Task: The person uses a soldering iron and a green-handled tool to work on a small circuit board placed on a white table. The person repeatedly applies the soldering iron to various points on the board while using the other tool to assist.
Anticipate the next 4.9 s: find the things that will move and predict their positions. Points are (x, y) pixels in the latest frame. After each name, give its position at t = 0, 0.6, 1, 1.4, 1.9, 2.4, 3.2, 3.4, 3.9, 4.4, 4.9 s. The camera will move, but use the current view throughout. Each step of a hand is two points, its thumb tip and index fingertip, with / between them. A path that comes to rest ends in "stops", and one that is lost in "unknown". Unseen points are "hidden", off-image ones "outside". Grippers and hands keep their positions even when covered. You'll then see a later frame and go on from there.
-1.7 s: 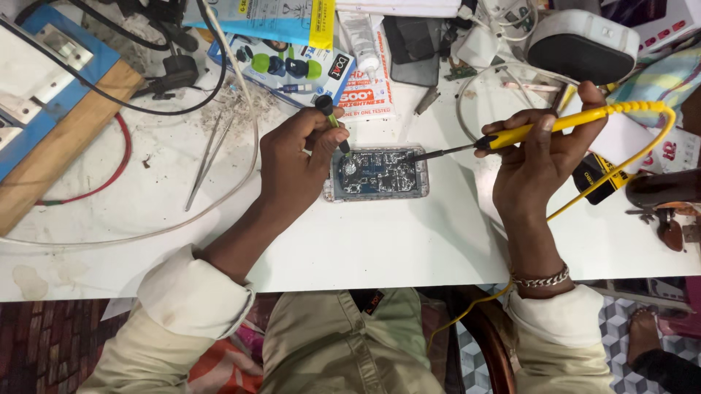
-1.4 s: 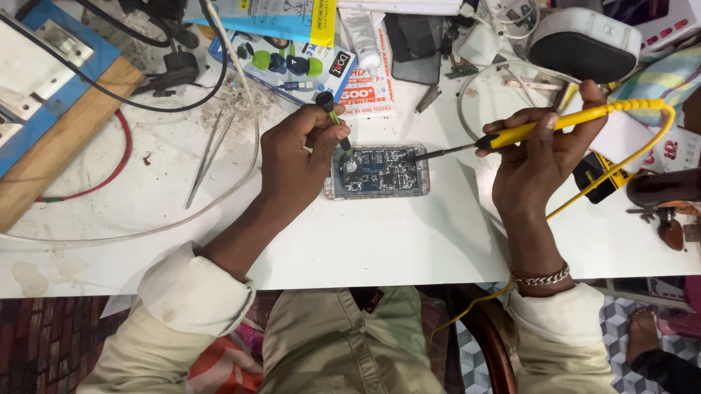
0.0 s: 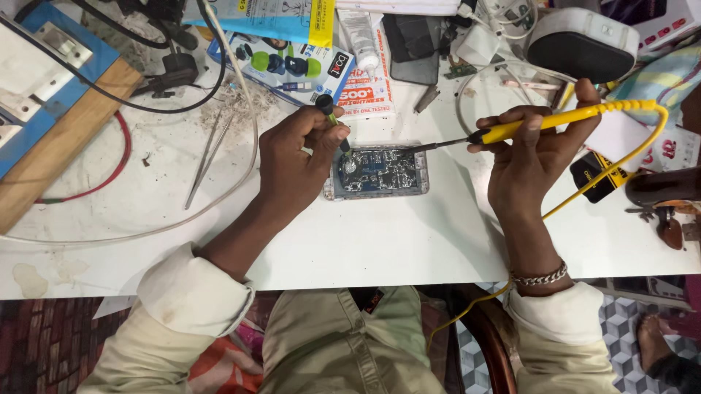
left hand: (344, 129)/(332, 130) (345, 128)/(333, 129) (346, 129)/(332, 129) (347, 130)/(334, 128) (347, 129)/(334, 126) (348, 127)/(335, 119) (346, 127)/(335, 120) (346, 126)/(335, 117) (346, 127)/(335, 124) (349, 131)/(336, 124) (342, 126)/(331, 128)
right hand: (535, 117)/(577, 92) (532, 118)/(573, 92) (530, 116)/(570, 89) (531, 116)/(572, 91) (529, 118)/(575, 91) (524, 114)/(558, 99) (520, 118)/(557, 101) (505, 120)/(555, 101) (509, 120)/(555, 101) stops

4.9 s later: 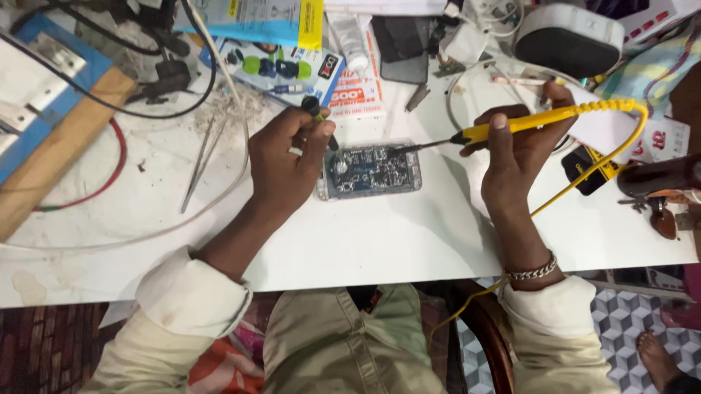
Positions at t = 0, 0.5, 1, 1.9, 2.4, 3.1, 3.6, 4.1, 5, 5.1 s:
green and black screwdriver: (324, 128) (326, 133) (331, 139) (327, 146) (321, 142) (331, 143) (330, 142) (330, 139) (334, 135) (334, 134)
left hand: (332, 127)/(321, 130) (337, 131)/(331, 119) (340, 135)/(331, 126) (334, 137)/(321, 148) (329, 131)/(321, 136) (341, 137)/(326, 146) (337, 133)/(331, 138) (335, 127)/(321, 140) (341, 128)/(332, 127) (343, 132)/(333, 123)

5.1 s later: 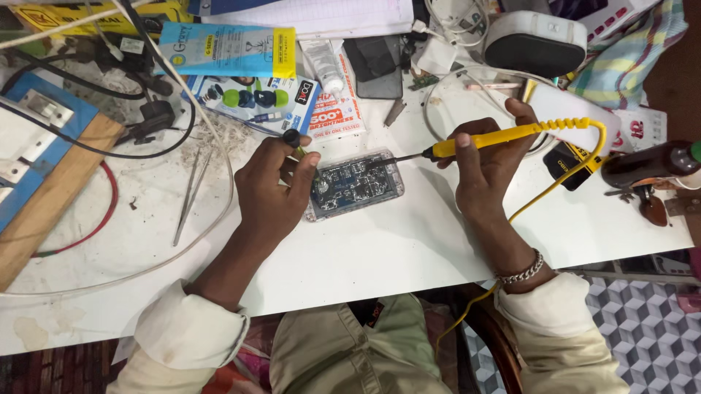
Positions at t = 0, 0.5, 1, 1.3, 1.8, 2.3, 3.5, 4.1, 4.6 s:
green and black screwdriver: (306, 159) (311, 163) (309, 168) (312, 175) (301, 160) (304, 158) (305, 160) (304, 166) (307, 169)
left hand: (314, 156)/(304, 148) (322, 163)/(311, 141) (323, 165)/(314, 148) (314, 162)/(317, 155) (304, 157)/(301, 148) (312, 158)/(304, 146) (312, 159)/(306, 154) (313, 162)/(306, 159) (314, 163)/(309, 160)
right hand: (463, 135)/(506, 110) (470, 133)/(521, 100) (461, 152)/(515, 140) (450, 144)/(485, 128) (475, 144)/(519, 113) (471, 143)/(510, 113) (473, 142)/(511, 110) (466, 140)/(504, 110) (467, 136)/(507, 105)

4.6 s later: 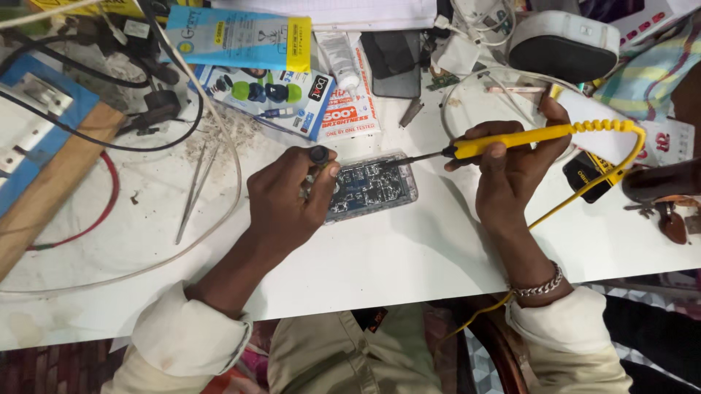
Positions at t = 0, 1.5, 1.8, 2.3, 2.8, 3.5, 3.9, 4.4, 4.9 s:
yellow soldering iron: (499, 141) (490, 126) (479, 111) (481, 110) (473, 112) (477, 110) (478, 112) (476, 112) (469, 113)
left hand: (332, 163)/(326, 159) (334, 163)/(327, 143) (334, 162)/(326, 136) (331, 162)/(320, 133) (331, 160)/(319, 127) (332, 159)/(317, 128) (334, 159)/(324, 140) (333, 159)/(320, 157) (331, 160)/(322, 156)
right hand: (497, 141)/(543, 109) (499, 117)/(532, 86) (497, 92)/(512, 71) (502, 90)/(511, 70) (487, 95)/(502, 73) (489, 96)/(504, 72) (491, 95)/(505, 73) (496, 92)/(506, 69) (488, 94)/(504, 67)

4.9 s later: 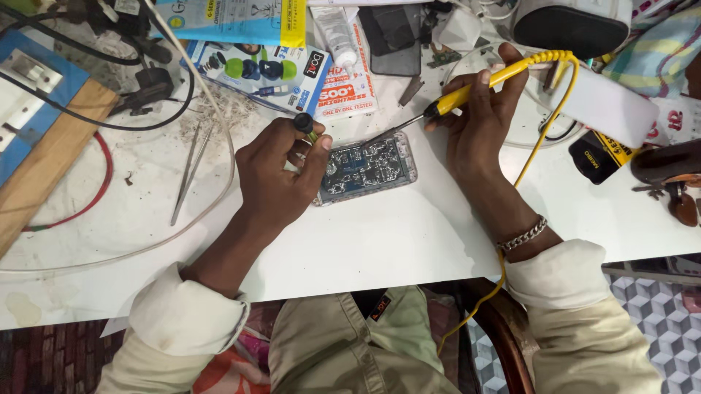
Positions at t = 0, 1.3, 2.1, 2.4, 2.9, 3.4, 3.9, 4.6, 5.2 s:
yellow soldering iron: (468, 93) (471, 90) (480, 90) (480, 90) (477, 92) (482, 93) (489, 90) stops
green and black screwdriver: (315, 140) (316, 134) (318, 135) (310, 136) (317, 135) (314, 133) (314, 125) (318, 138) (316, 135)
right hand: (488, 72)/(505, 44) (488, 71)/(508, 45) (490, 73)/(517, 42) (495, 70)/(519, 42) (495, 69)/(520, 39) (500, 71)/(528, 41) (504, 70)/(532, 46) stops

